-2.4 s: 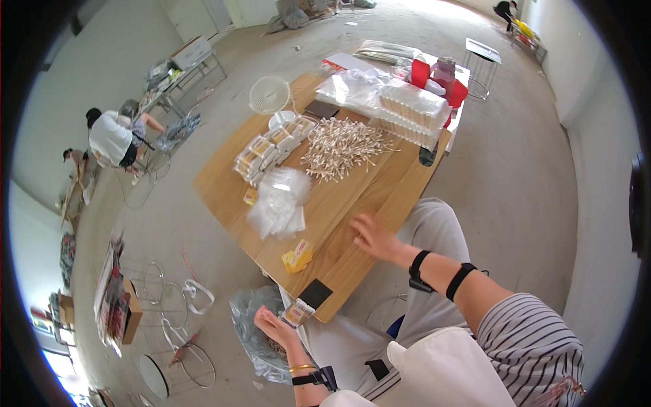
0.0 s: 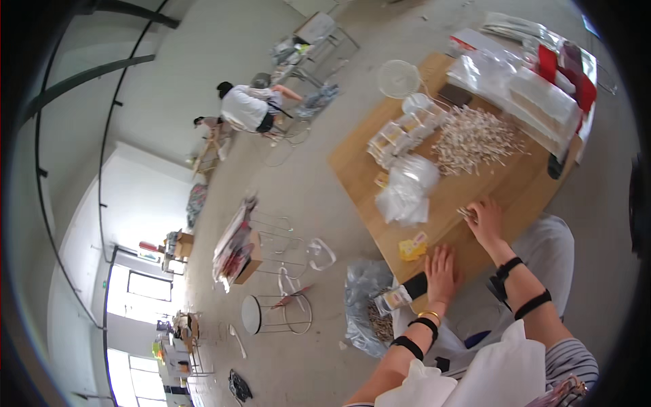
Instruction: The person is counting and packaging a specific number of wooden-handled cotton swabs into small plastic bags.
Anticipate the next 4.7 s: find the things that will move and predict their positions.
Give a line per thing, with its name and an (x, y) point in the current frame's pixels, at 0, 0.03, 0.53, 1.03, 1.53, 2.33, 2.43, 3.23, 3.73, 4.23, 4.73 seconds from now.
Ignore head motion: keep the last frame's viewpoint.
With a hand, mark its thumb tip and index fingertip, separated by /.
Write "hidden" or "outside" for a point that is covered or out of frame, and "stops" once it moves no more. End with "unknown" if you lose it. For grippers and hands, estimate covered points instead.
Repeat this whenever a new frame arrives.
bunch of wooden cotton swabs: (466, 214) (466, 215) (451, 247) (452, 247) (455, 244) (467, 237) stops
left hand: (455, 270)/(447, 248) (456, 270)/(449, 247) (454, 265)/(442, 243) (456, 267)/(445, 243) (460, 270)/(450, 244) (470, 252)/(458, 229) (470, 249)/(461, 228) (466, 251)/(455, 226) stops
right hand: (462, 218)/(465, 213) (464, 219)/(466, 214) (452, 250)/(451, 247) (455, 252)/(451, 246) (458, 249)/(455, 236) (512, 157)/(512, 148) (513, 160)/(515, 156) (469, 232)/(470, 225) (461, 226)/(457, 220) (513, 191)/(510, 177) (474, 201)/(477, 201)

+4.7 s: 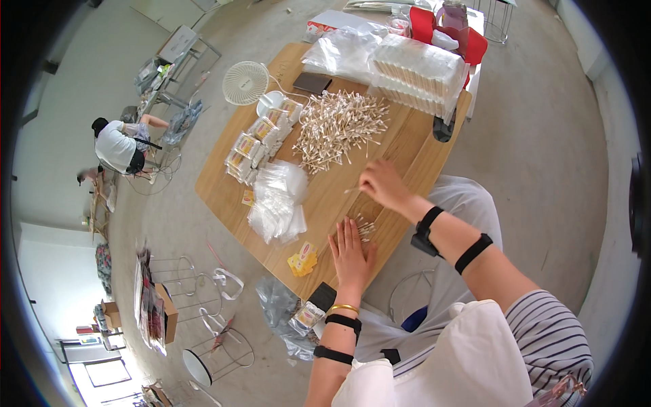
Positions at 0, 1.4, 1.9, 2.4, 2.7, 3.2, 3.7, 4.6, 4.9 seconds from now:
right hand: (362, 188)/(365, 187) (360, 206)/(356, 201) (368, 205)/(361, 204) (380, 189)/(370, 187) (382, 191)/(372, 191) (379, 206)/(371, 203) (379, 208)/(371, 205) (378, 206)/(371, 203) (380, 204)/(373, 200)

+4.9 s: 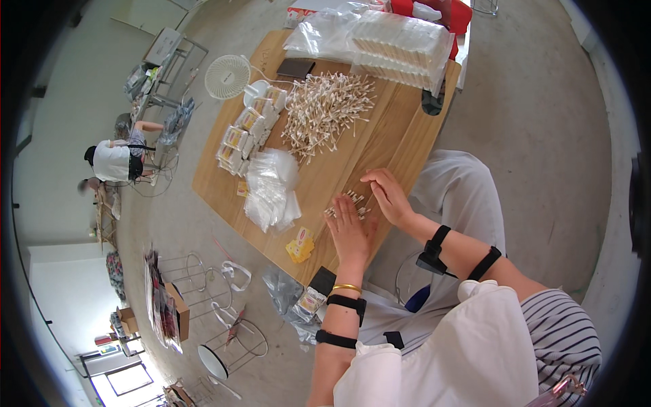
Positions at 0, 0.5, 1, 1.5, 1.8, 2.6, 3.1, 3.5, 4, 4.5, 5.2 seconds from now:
bunch of wooden cotton swabs: (351, 205) (349, 206) (343, 211) (350, 207) (349, 209) (348, 210) (352, 207) (353, 207) (354, 216) (355, 213) (355, 222)
left hand: (374, 217)/(342, 196) (366, 214)/(330, 197) (336, 216)/(310, 203) (376, 217)/(341, 202) (378, 219)/(341, 205) (375, 225)/(344, 209) (378, 226)/(352, 209) (378, 225)/(353, 209) (363, 228)/(331, 218) (375, 226)/(346, 209) (367, 230)/(333, 218)
right hand: (374, 183)/(366, 179) (370, 186)/(363, 179) (347, 200)/(335, 188) (376, 179)/(370, 166) (374, 181)/(369, 166) (367, 189)/(360, 183) (357, 198)/(350, 200) (360, 199)/(354, 197) (368, 235)/(358, 196) (367, 232)/(357, 197) (366, 234)/(355, 201)

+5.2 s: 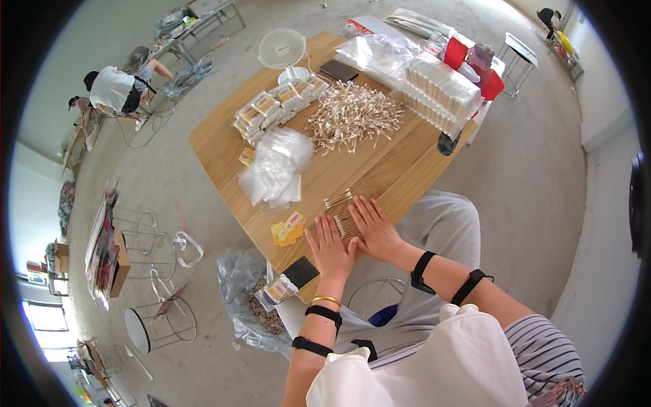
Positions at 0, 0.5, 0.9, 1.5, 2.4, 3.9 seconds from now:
bunch of wooden cotton swabs: (346, 225) (350, 222) (308, 266) (294, 276) (286, 283) hidden
left hand: (355, 236)/(325, 216) (335, 250)/(304, 234) (268, 277)/(267, 278) (263, 272)/(278, 272) (249, 286)/(264, 293) (356, 245)/(339, 220)
right hand: (351, 240)/(352, 205) (356, 233)/(356, 203) (318, 276)/(307, 249) (308, 283)/(291, 261) (291, 295)/(283, 260) (338, 186)/(337, 181)

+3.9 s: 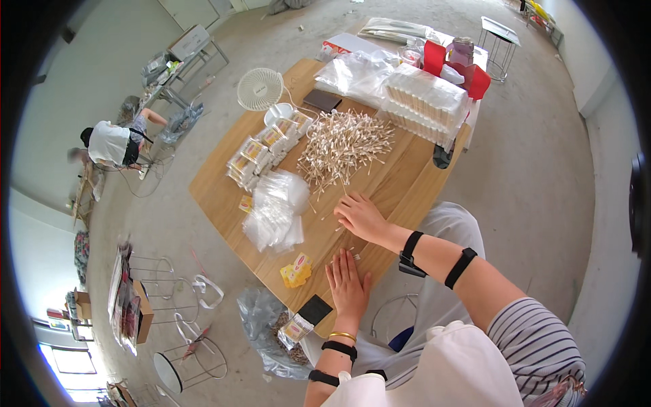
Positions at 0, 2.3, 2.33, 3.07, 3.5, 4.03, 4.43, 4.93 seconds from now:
right hand: (341, 219)/(339, 215) (368, 211)/(369, 209) (366, 212)/(367, 211) (349, 267)/(357, 254) (346, 262)/(351, 253) (353, 252)/(356, 249) (368, 231)/(372, 228) (340, 239)/(339, 237)

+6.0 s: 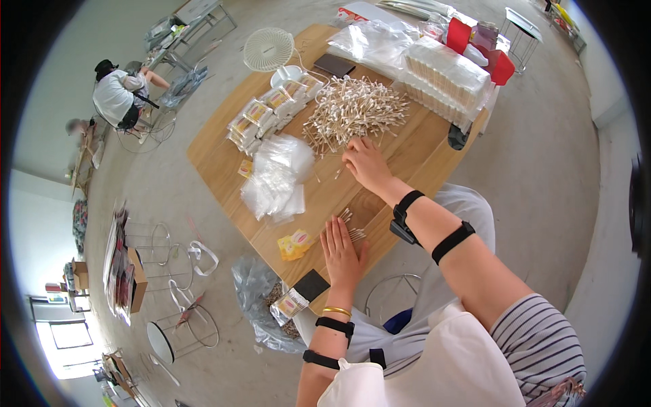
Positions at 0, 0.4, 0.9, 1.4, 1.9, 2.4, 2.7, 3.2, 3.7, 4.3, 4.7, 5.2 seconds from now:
small clear plastic bag with label: (289, 306) (289, 306) (289, 306) (289, 306) (289, 306) (289, 306) (289, 306) (289, 306) (289, 306) (299, 295) stops
bunch of wooden cotton swabs: (350, 227) (351, 232) (349, 232) (348, 229) (344, 232) (341, 234) (350, 230) (343, 235) (342, 238) (310, 284) (302, 291) (303, 291)
left hand: (365, 241)/(338, 219) (365, 247)/(335, 225) (364, 247)/(332, 224) (360, 239)/(326, 218) (335, 243)/(307, 222) (347, 246)/(317, 228) (361, 241)/(337, 217) (347, 246)/(316, 228) (357, 248)/(326, 226) (273, 290)/(288, 292) (274, 290)/(290, 285) (271, 290)/(290, 291)
right hand: (347, 164)/(346, 162) (341, 219)/(345, 218) (344, 218)/(344, 216) (369, 219)/(358, 207) (363, 222)/(357, 202) (349, 252)/(347, 213) (361, 246)/(357, 209) (349, 255)/(349, 213) (349, 250)/(344, 215) (323, 293)/(309, 266) (313, 301)/(298, 274) (316, 305)/(301, 270)

